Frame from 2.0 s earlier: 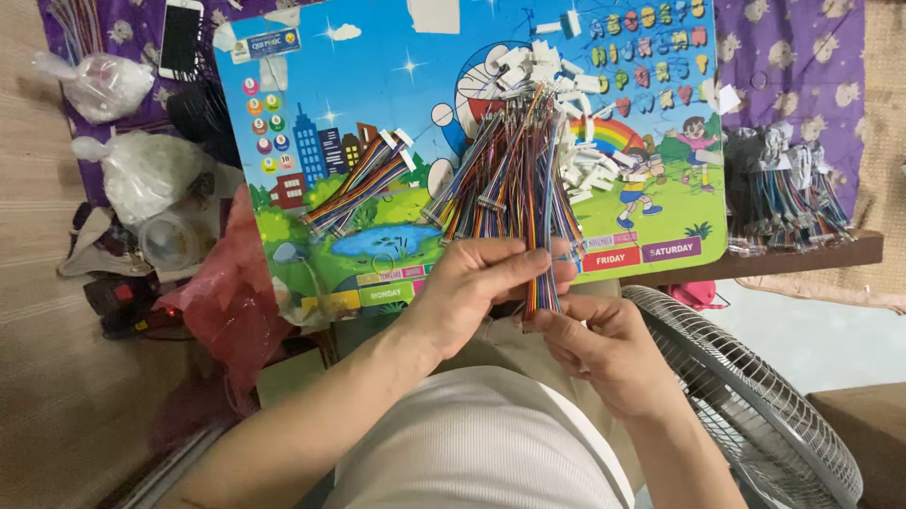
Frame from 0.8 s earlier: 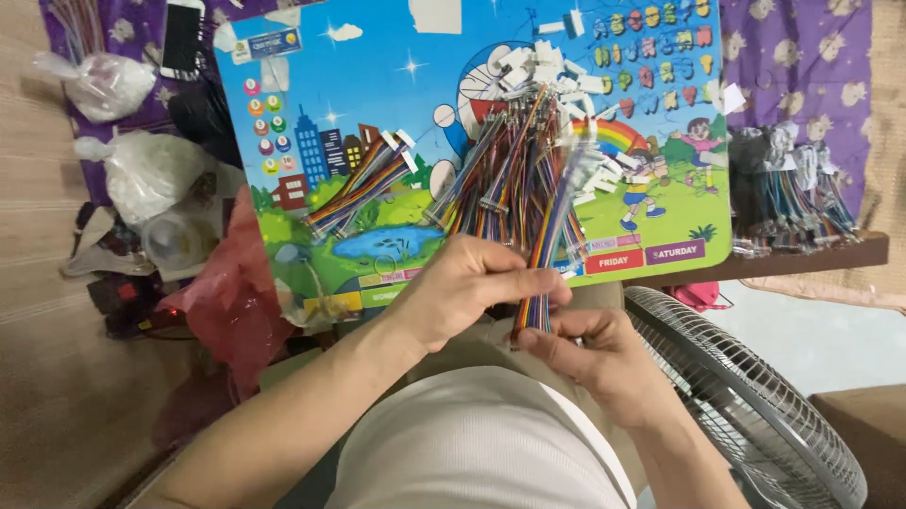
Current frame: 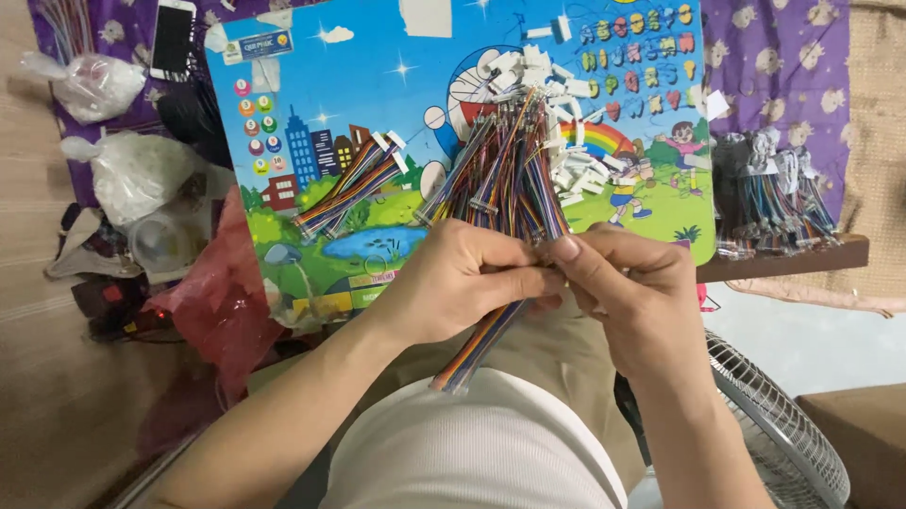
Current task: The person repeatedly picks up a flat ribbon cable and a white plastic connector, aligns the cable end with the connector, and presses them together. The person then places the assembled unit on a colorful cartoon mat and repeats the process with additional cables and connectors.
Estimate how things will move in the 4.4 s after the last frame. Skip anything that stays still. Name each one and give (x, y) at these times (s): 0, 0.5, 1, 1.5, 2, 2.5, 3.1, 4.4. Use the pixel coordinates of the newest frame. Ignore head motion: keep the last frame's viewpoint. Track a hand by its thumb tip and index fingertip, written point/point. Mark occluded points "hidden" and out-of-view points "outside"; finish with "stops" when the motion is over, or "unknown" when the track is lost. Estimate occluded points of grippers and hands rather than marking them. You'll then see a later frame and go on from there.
rainbow ribbon cable: (493, 322) (488, 323) (481, 315) (474, 320) (458, 293) (455, 319) (461, 306) (440, 294)
white plastic connector: hidden hidden hidden hidden hidden (519, 273) (523, 292) (542, 286)
handful of white connectors: hidden (587, 313) (582, 308) (576, 298) (571, 291) (571, 303) (585, 288) (600, 288)
left hand: (558, 280)/(548, 305) (549, 287)/(547, 301) (546, 287)/(535, 306) (537, 285)/(545, 287) (504, 249)/(514, 257) (523, 302)/(518, 316) stops
right hand: (562, 246)/(554, 268) (563, 250)/(579, 308) (555, 250)/(554, 290) (535, 250)/(530, 250) (566, 267)/(535, 232) (530, 286)/(521, 269) (530, 300)/(528, 281) (555, 303)/(544, 278)

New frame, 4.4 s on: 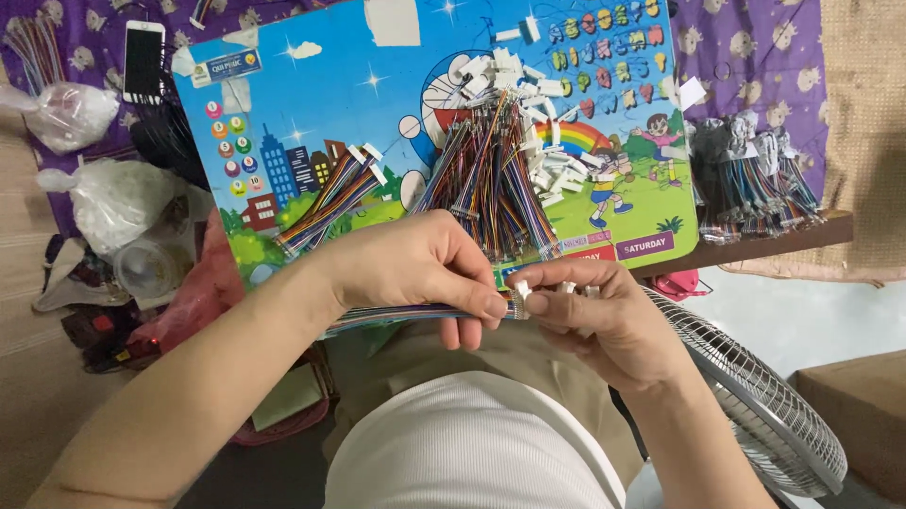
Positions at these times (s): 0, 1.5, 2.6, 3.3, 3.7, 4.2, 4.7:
rainbow ribbon cable: (418, 310) (407, 313) (416, 298) (319, 176) stops
rainbow ribbon cable: hidden hidden hidden (469, 194) (485, 190) (521, 204) (542, 239)
white plastic connector: (521, 293) (504, 294) (495, 275) (363, 219) stops
handful of white connectors: (578, 291) (549, 303) (540, 288) (533, 290) (530, 290) (559, 317) (596, 351)
left hand: (500, 314)/(497, 328) (488, 312)/(490, 331) (474, 286)/(451, 308) (464, 216)/(448, 219) (493, 247)/(500, 238) (539, 249)/(537, 255) (539, 307)/(580, 299)
right hand: (534, 309)/(522, 285) (503, 308)/(506, 291) (495, 283)/(497, 273) (510, 246)/(498, 266) (498, 234)/(491, 255) (521, 288)/(530, 304) (569, 313)/(587, 338)

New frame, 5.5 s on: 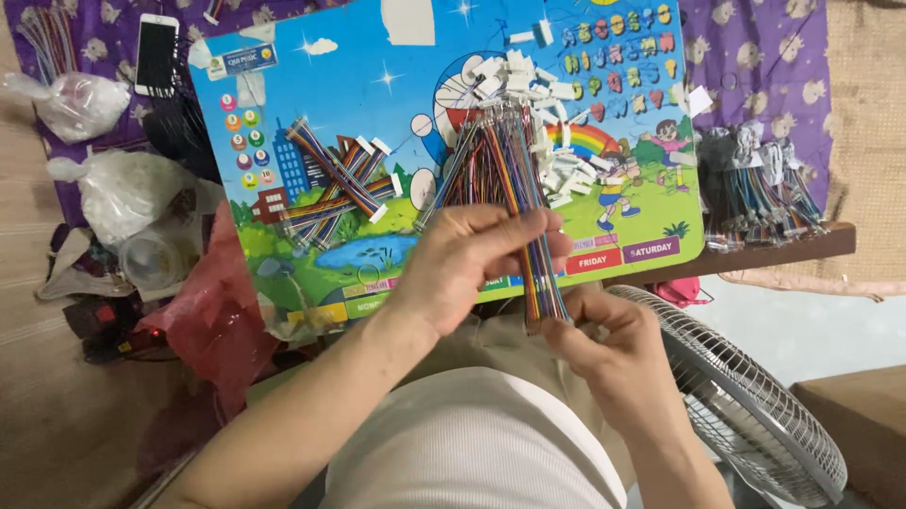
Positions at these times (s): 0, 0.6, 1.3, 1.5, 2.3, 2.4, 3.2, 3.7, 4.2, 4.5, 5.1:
rainbow ribbon cable: (528, 226) (481, 280) (470, 318) (470, 322) (471, 324) (469, 315) (450, 300) (448, 341) (431, 336) (437, 333) (431, 324)
white plastic connector: hidden hidden hidden hidden hidden hidden hidden (502, 292) (525, 308) stops
handful of white connectors: (595, 332) hidden hidden hidden hidden hidden (566, 297) (558, 333) (576, 312) (585, 317) (589, 317)
left hand: (538, 222)/(559, 224) (527, 203)/(544, 216) (536, 271)/(480, 302) (541, 271)/(527, 301) (537, 273)/(541, 274) (526, 273)/(533, 276) (506, 270)/(514, 275) (509, 322)/(521, 324) (507, 337)/(506, 338) (511, 336)/(510, 338) (504, 328)/(503, 334)
right hand: (542, 324)/(567, 347) (541, 337)/(529, 333) (554, 248)/(529, 245) (553, 247)/(534, 252) (551, 240)/(537, 279) (556, 238)/(544, 299) (569, 266)/(516, 240) (523, 295)/(506, 288) (542, 325)/(528, 308) stops

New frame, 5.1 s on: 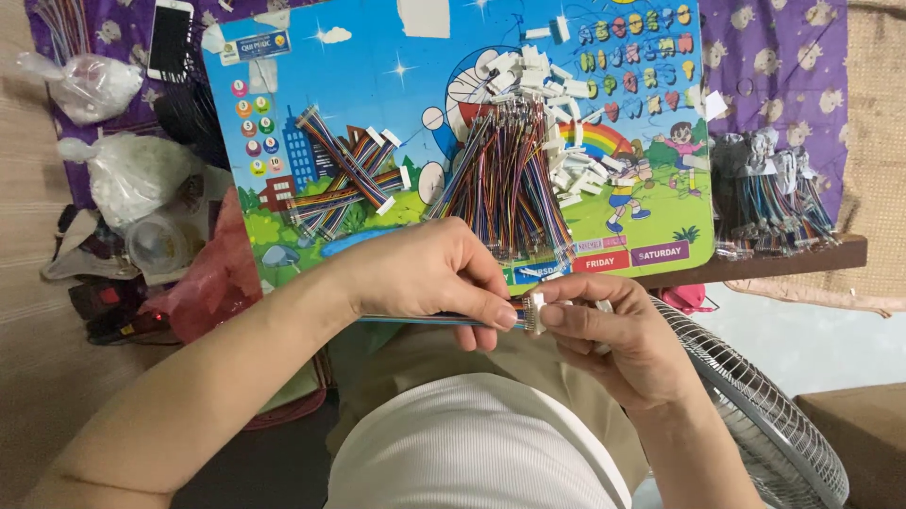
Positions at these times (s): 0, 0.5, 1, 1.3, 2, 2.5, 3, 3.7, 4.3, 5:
rainbow ribbon cable: (436, 315) (434, 306) (435, 298) (439, 301) (440, 299) (448, 284) (352, 179) (336, 164) stops
rainbow ribbon cable: hidden hidden hidden hidden hidden hidden hidden (507, 187) (514, 212) (514, 231)
white plastic connector: (535, 308) (534, 304) (534, 297) (530, 296) (527, 296) (521, 272) (410, 160) (399, 151) stops
handful of white connectors: (595, 317) (600, 305) (594, 305) (585, 313) (578, 311) (573, 299) hidden hidden (545, 331) (559, 325)
left hand: (508, 323)/(507, 330) (505, 318)/(507, 327) (507, 312)/(508, 319) (509, 312)/(508, 322) (508, 300)/(501, 330) (500, 285)/(487, 311) (400, 176)/(403, 190) (500, 222)/(493, 237) (516, 260)/(494, 282) (534, 279)/(534, 295)
right hand: (549, 325)/(536, 300) (545, 315)/(539, 297) (537, 308)/(538, 296) (520, 308)/(527, 299) (521, 308)/(524, 303) (518, 290)/(521, 286) (512, 269)/(512, 274) (483, 256)/(477, 271) (536, 282)/(518, 330) (517, 321)/(518, 338)

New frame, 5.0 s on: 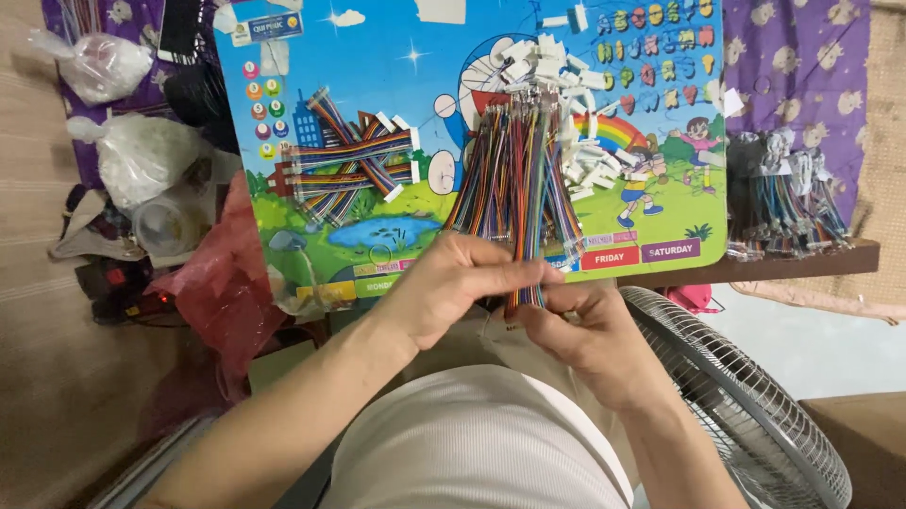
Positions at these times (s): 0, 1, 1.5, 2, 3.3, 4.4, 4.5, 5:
rainbow ribbon cable: (528, 219) (494, 319) (487, 322) (475, 321) (473, 316) (457, 303) (443, 308) (436, 303)
white plastic connector: hidden hidden hidden hidden (545, 260) (523, 273) (528, 277) (535, 288)
handful of white connectors: (569, 317) (583, 301) (593, 290) (593, 295) (572, 289) (577, 291) (578, 290) (584, 313)
left hand: (548, 268)/(547, 284) (561, 273)/(556, 289) (552, 277)/(544, 299) (544, 277)/(551, 283) (534, 302)/(531, 314) (524, 296)/(521, 308) (517, 301)/(515, 310) (510, 304)/(508, 313)
right hand: (526, 312)/(526, 329) (567, 228)/(601, 289) (557, 234)/(563, 269) (568, 239)/(570, 299) (556, 254)/(545, 254) (532, 294)/(518, 277) (533, 299)/(521, 282) (549, 303)/(531, 279)

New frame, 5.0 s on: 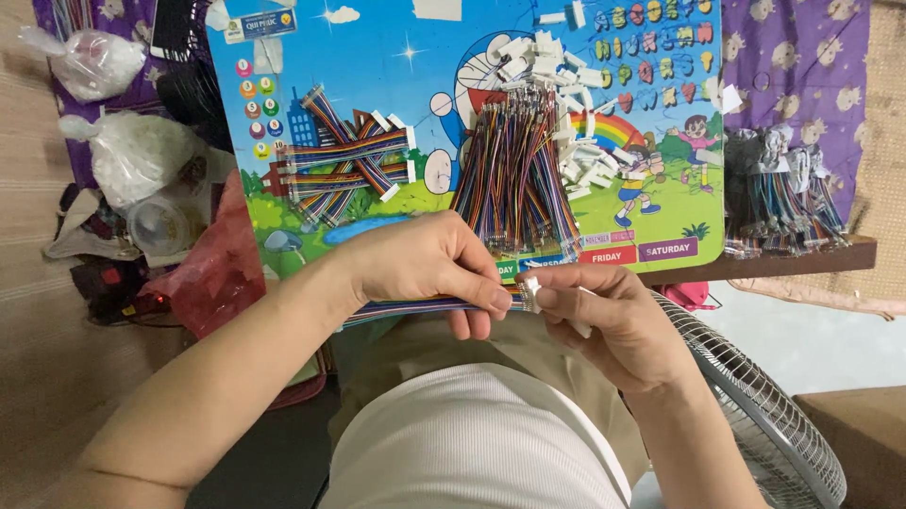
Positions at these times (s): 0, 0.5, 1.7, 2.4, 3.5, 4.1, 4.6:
rainbow ribbon cable: (432, 304) (429, 299) (425, 299) (435, 285) (346, 160) stops
rainbow ribbon cable: hidden hidden hidden hidden (469, 180) (471, 190) (485, 201)
white plastic connector: (531, 288) (531, 286) (518, 274) (522, 268) (416, 151) stops
handful of white connectors: (580, 314) (590, 303) (570, 288) (579, 285) hidden (546, 287) (553, 300)
left hand: (505, 306)/(504, 315) (503, 303)/(507, 310) (505, 294)/(504, 311) (491, 287)/(484, 315) (464, 245)/(462, 256) (523, 252)/(514, 272) (496, 180)/(515, 197)
right hand: (545, 304)/(527, 279) (544, 303)/(533, 279) (521, 292)/(521, 283) (520, 286)/(524, 277) (515, 258)/(501, 265) (507, 281)/(504, 280) (506, 297)/(510, 303)

